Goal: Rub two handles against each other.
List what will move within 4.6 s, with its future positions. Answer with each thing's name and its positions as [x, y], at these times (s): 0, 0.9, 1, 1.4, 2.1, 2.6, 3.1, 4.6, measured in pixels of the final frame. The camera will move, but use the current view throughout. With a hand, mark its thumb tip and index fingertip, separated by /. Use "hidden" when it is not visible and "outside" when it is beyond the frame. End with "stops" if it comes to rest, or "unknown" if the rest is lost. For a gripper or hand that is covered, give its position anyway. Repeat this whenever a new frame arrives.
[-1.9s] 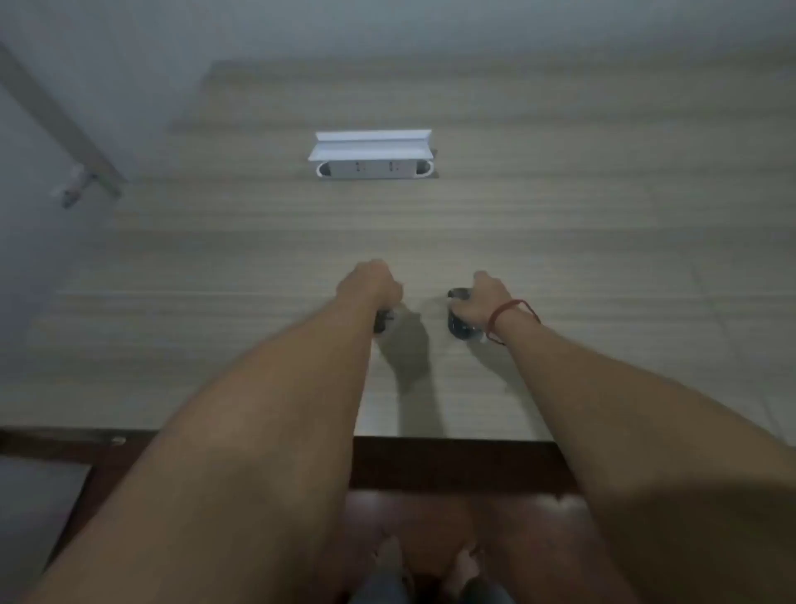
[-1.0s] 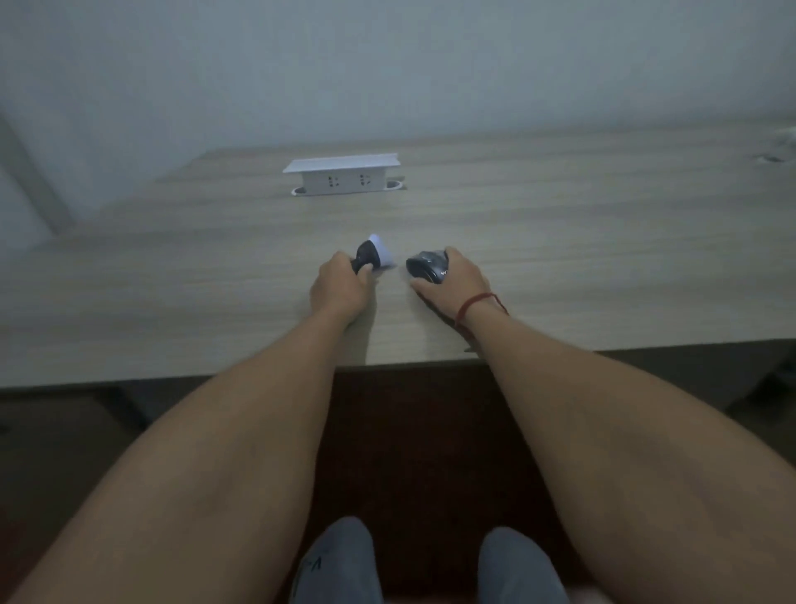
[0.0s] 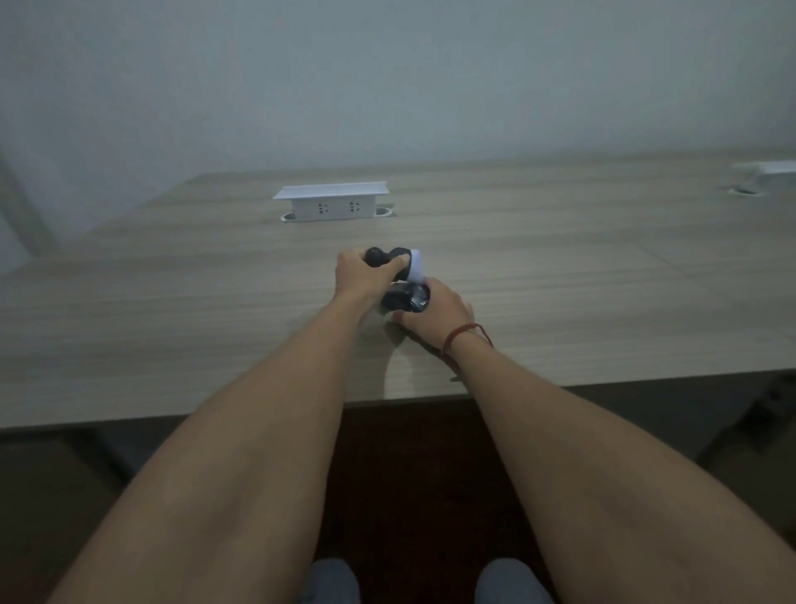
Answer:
black-handled brush with white bristles: [399, 263] [410, 279] [414, 275] [391, 265] [374, 273] [356, 277] [373, 279] [386, 276]
left hand: [409, 260]/[391, 268] [425, 273]/[399, 260] [432, 269]/[399, 256] [401, 265]/[382, 262] [387, 265]/[376, 275] [363, 271]/[351, 277] [390, 278]/[381, 284] [395, 273]/[379, 281]
right hand: [389, 313]/[410, 291] [387, 308]/[413, 295] [387, 307]/[412, 295] [386, 314]/[415, 293] [393, 313]/[414, 291] [397, 305]/[414, 290] [414, 278]/[422, 286] [417, 279]/[423, 288]

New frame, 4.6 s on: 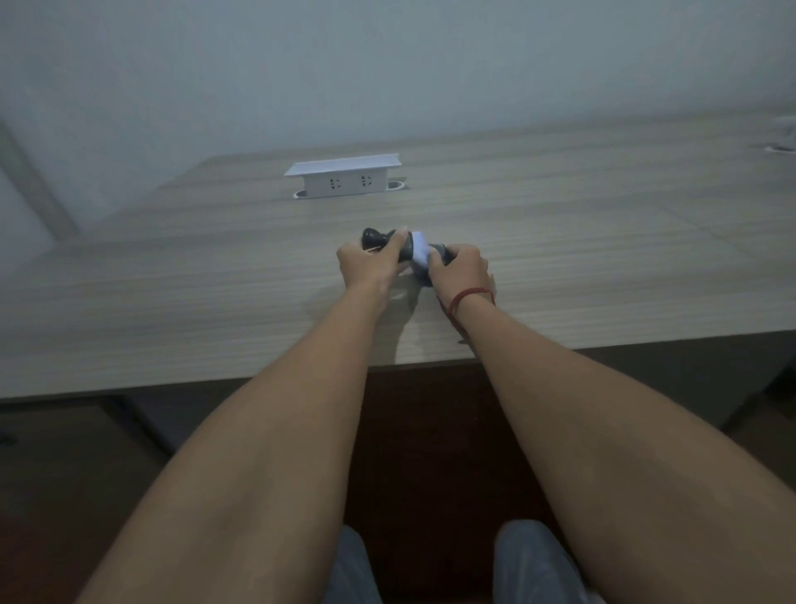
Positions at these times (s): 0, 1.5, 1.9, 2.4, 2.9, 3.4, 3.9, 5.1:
black-handled brush with white bristles: [400, 245] [369, 244] [362, 248] [361, 248] [360, 251] [362, 235] [373, 251] [370, 236]
dark computer mouse: [434, 262] [411, 268] stops
left hand: [409, 241]/[393, 250] [361, 222]/[352, 239] [362, 223]/[357, 244] [365, 227]/[354, 241] [372, 233]/[361, 252] [364, 218]/[359, 236] [381, 235]/[368, 244] [375, 218]/[366, 229]
right hand: [431, 247]/[438, 257] [400, 288]/[419, 252] [393, 245]/[431, 255] [414, 244]/[428, 246] [413, 246]/[427, 254] [414, 249]/[424, 253] [397, 254]/[426, 252] [387, 281]/[414, 255]

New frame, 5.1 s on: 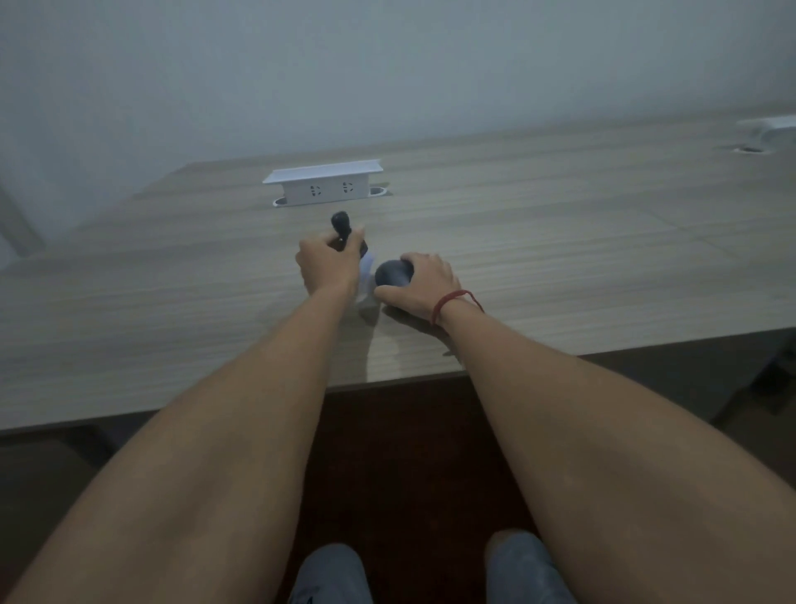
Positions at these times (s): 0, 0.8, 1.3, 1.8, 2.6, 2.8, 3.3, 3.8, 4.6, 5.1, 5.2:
black-handled brush with white bristles: [354, 244] [359, 261] [368, 254] [369, 255] [362, 256] [370, 261] [367, 272] [351, 267] [352, 259] stops
left hand: [359, 225]/[350, 237] [362, 240]/[359, 259] [374, 241]/[371, 256] [376, 239]/[371, 252] [365, 237]/[367, 253] [374, 242]/[370, 254] [373, 255]/[365, 269] [359, 246]/[344, 260] [363, 242]/[347, 252] [369, 244]/[352, 254] [363, 243]/[345, 255]
right hand: [373, 291]/[400, 262] [394, 270]/[403, 259] [405, 261]/[416, 252] [400, 264]/[416, 253] [397, 276]/[409, 260] [395, 270]/[408, 256] [400, 260]/[414, 252] [379, 272]/[403, 258] [404, 292]/[397, 260] [402, 260]/[428, 252] [400, 258]/[426, 251]

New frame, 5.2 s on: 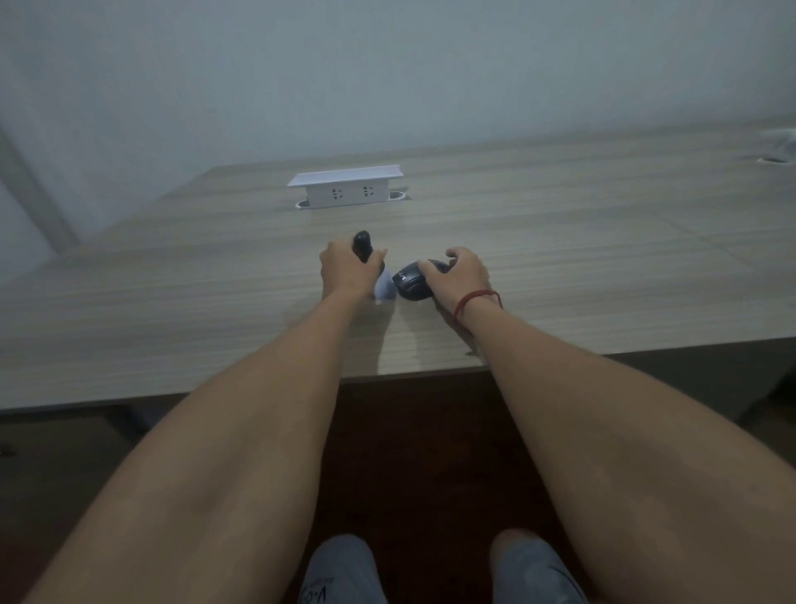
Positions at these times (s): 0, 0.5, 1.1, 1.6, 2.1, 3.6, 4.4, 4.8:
black-handled brush with white bristles: [372, 260] [383, 248] [383, 246] [378, 259] [380, 274] [389, 259] stops
left hand: [384, 245]/[367, 255] [394, 231]/[378, 243] [390, 229]/[379, 239] [388, 244]/[375, 250] [386, 255]/[374, 264] [396, 240]/[380, 250] [393, 234]/[373, 237] [391, 238]/[377, 242]
right hand: [419, 260]/[444, 254] [411, 256]/[429, 267] [426, 261]/[414, 272] [413, 261]/[410, 277] [423, 257]/[420, 274] [424, 256]/[430, 270] [423, 261]/[425, 280] [424, 260]/[424, 280]

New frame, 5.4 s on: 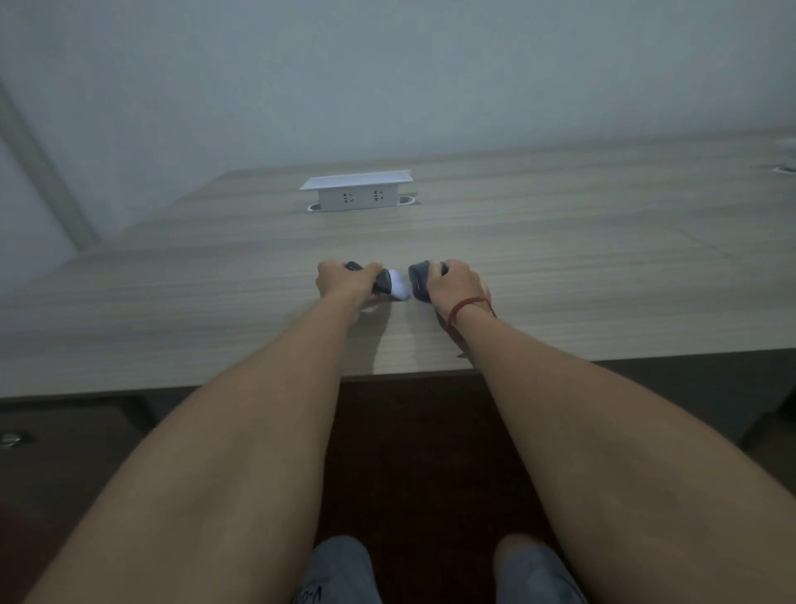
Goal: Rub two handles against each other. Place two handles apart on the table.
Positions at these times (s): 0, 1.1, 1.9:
dark computer mouse: [424, 280] [432, 281] [437, 268]
left hand: [383, 265]/[364, 274] [362, 277]/[343, 288] [395, 276]/[365, 276]
right hand: [437, 260]/[438, 276] [456, 259]/[452, 275] [424, 272]/[447, 267]

